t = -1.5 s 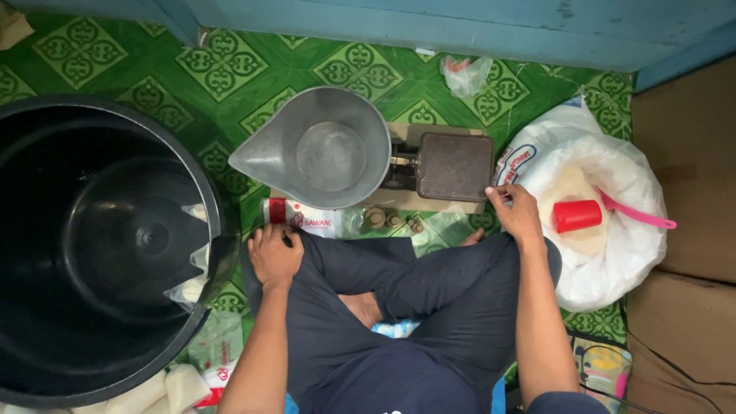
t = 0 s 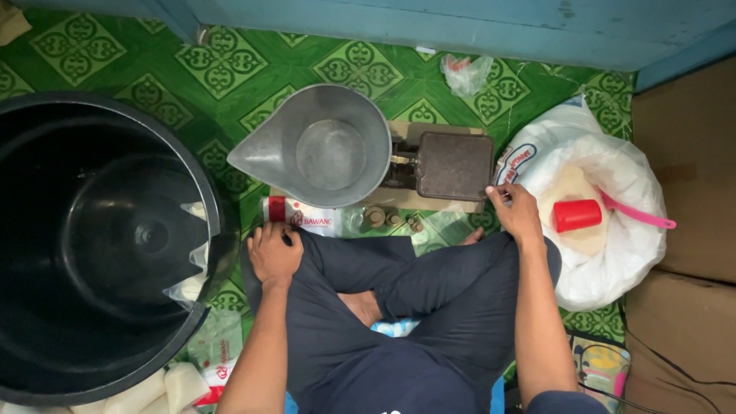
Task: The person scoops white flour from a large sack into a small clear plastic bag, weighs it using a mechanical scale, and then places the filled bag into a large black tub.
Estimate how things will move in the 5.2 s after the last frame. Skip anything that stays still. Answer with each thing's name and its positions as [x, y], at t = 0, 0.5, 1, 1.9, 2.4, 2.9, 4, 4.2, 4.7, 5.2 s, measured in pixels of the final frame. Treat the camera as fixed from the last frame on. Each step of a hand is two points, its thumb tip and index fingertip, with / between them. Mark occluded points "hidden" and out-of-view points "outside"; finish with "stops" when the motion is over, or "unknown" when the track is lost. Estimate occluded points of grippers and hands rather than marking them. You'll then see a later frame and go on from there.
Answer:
pair of small brass weights: [414, 221] [414, 221] [414, 221] [414, 221] [414, 221] [414, 221] [427, 223] [457, 197] [469, 163] [459, 161]
right hand: [489, 189]/[496, 193] [490, 188]/[494, 192] [493, 183]/[496, 192] [507, 181]/[512, 176] [465, 206]/[463, 206] [411, 231]/[420, 216] [417, 227]/[425, 219] [444, 200]/[452, 193] [464, 169]/[470, 156] [457, 167]/[461, 155]

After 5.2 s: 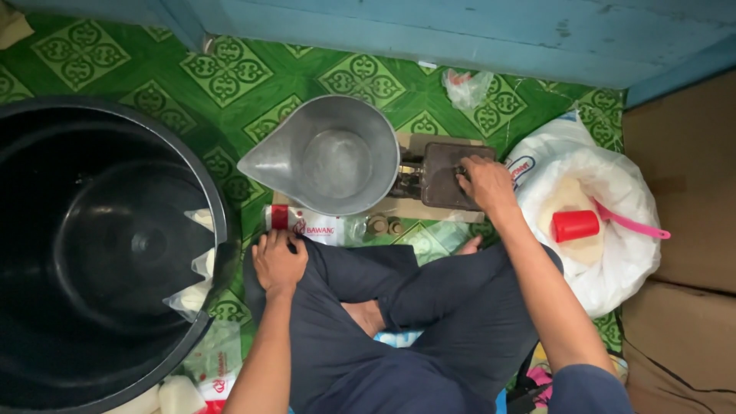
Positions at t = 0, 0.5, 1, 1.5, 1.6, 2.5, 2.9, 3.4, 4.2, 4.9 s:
small clear plastic bag: hidden hidden hidden hidden hidden hidden [439, 239] [440, 234] [420, 251] [438, 367]
left hand: [290, 239]/[292, 241] [289, 240]/[292, 242] [290, 242]/[291, 242] [290, 241]/[291, 242] [289, 241]/[290, 242] [289, 240]/[291, 241] [290, 243]/[291, 242] [288, 248]/[288, 250] [338, 310]/[341, 305] [443, 387]/[440, 384]
right hand: [460, 179]/[463, 167] [458, 178]/[461, 167] [456, 179]/[460, 168] [456, 179]/[459, 167] [456, 180]/[459, 168] [468, 188]/[493, 161] [426, 250]/[432, 239] [418, 248]/[428, 233] [430, 250]/[429, 249] [441, 360]/[441, 356]

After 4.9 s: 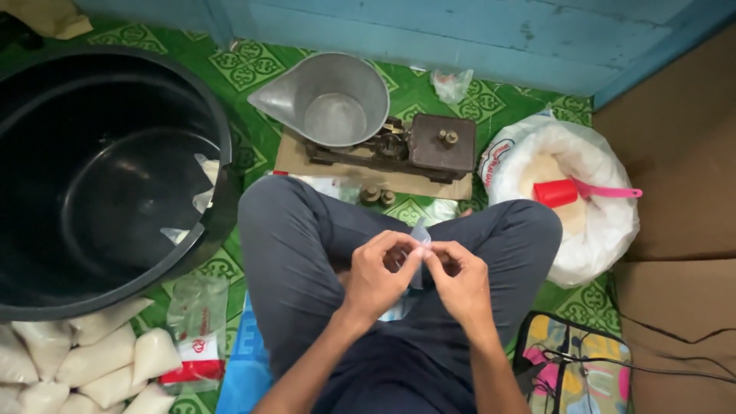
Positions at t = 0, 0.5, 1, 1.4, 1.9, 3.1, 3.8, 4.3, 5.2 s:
red plastic cup: [555, 193] [555, 193] [555, 193] [555, 193] [555, 193] [570, 188] [570, 185] [565, 199] [562, 203]
small clear plastic bag: [419, 248] [434, 236] [472, 201] [514, 188] [510, 176] [509, 167] [508, 170] [502, 177] [500, 178]
left hand: [422, 251]/[419, 248] [440, 233]/[441, 225] [466, 188]/[474, 180] [498, 183]/[511, 190] [532, 191]/[543, 176] [543, 172]/[551, 157] [549, 176]/[555, 163] [532, 195]/[552, 175] [531, 194]/[550, 177]
right hand: [423, 252]/[423, 250] [449, 233]/[444, 217] [482, 203]/[481, 186] [531, 198]/[534, 198] [561, 188]/[555, 170] [567, 186]/[588, 175] [570, 184]/[594, 168] [560, 199]/[576, 188] [566, 192]/[572, 194]

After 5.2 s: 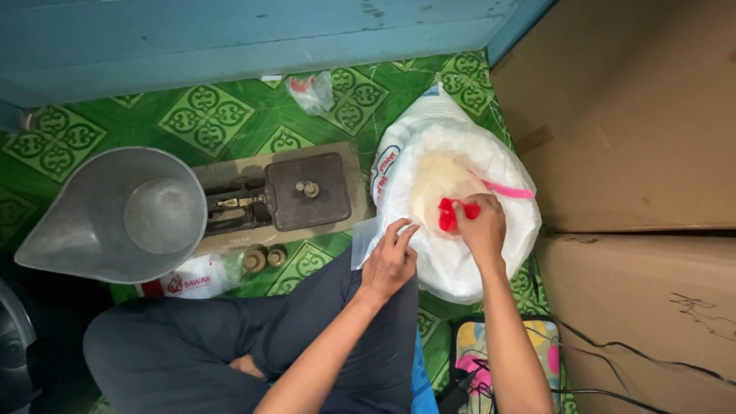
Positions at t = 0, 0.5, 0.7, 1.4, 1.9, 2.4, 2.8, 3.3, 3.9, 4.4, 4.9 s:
red plastic cup: [459, 214] [456, 214] [460, 214] [461, 202] [457, 178] [449, 187] [466, 204] [492, 205] [487, 193] [499, 188] [499, 187]
small clear plastic bag: [367, 239] [367, 238] [366, 237] [364, 238] [365, 239] [365, 240] [364, 239] [381, 221] [443, 194] [451, 192] [450, 189]
left hand: [405, 247]/[419, 227] [405, 245]/[418, 225] [404, 245]/[418, 225] [404, 246]/[417, 225] [404, 246]/[416, 228] [402, 248]/[415, 229] [402, 242]/[412, 225] [422, 217]/[429, 196] [448, 203]/[448, 180] [460, 194]/[457, 176] [458, 195]/[459, 172]
right hand: [457, 207]/[464, 207] [456, 190]/[464, 200] [453, 209]/[482, 200] [454, 206]/[476, 188] [442, 198]/[453, 170] [440, 207]/[454, 181] [464, 204]/[480, 191] [490, 207]/[510, 186] [467, 198]/[499, 171] [469, 194]/[508, 170] [467, 196]/[505, 169]

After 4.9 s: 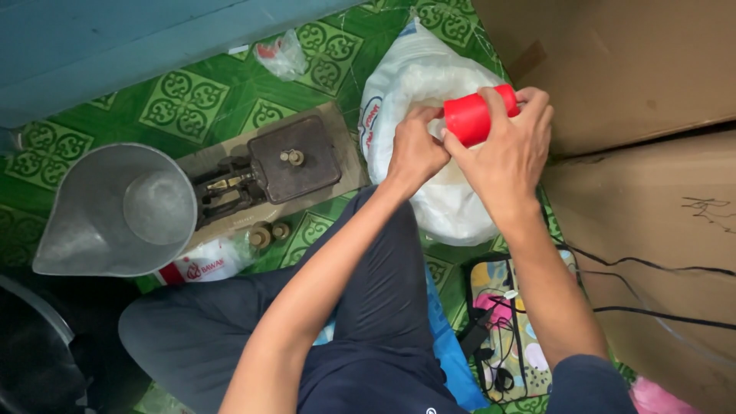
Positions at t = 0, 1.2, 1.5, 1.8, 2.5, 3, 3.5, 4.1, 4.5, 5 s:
red plastic cup: [480, 116] [471, 143] [466, 146] [485, 135] [494, 120] [492, 115] [489, 112] [497, 114] [490, 144] [463, 149]
small clear plastic bag: [437, 130] [410, 144] [415, 139] [422, 135] [445, 128] [449, 125] [445, 125] [444, 127] [424, 136] [419, 135]
left hand: [446, 134]/[444, 110] [412, 151]/[423, 123] [417, 147]/[425, 121] [425, 142]/[430, 116] [449, 137]/[447, 109] [455, 132]/[455, 107] [458, 132]/[455, 103] [448, 135]/[450, 105] [426, 144]/[432, 117] [422, 142]/[428, 115]
right hand: [450, 133]/[485, 95] [452, 156]/[472, 131] [456, 147]/[473, 130] [481, 137]/[502, 120] [475, 127]/[509, 94] [458, 130]/[501, 92] [457, 131]/[497, 88] [471, 122]/[512, 88] [469, 156]/[496, 132] [450, 147]/[469, 132]

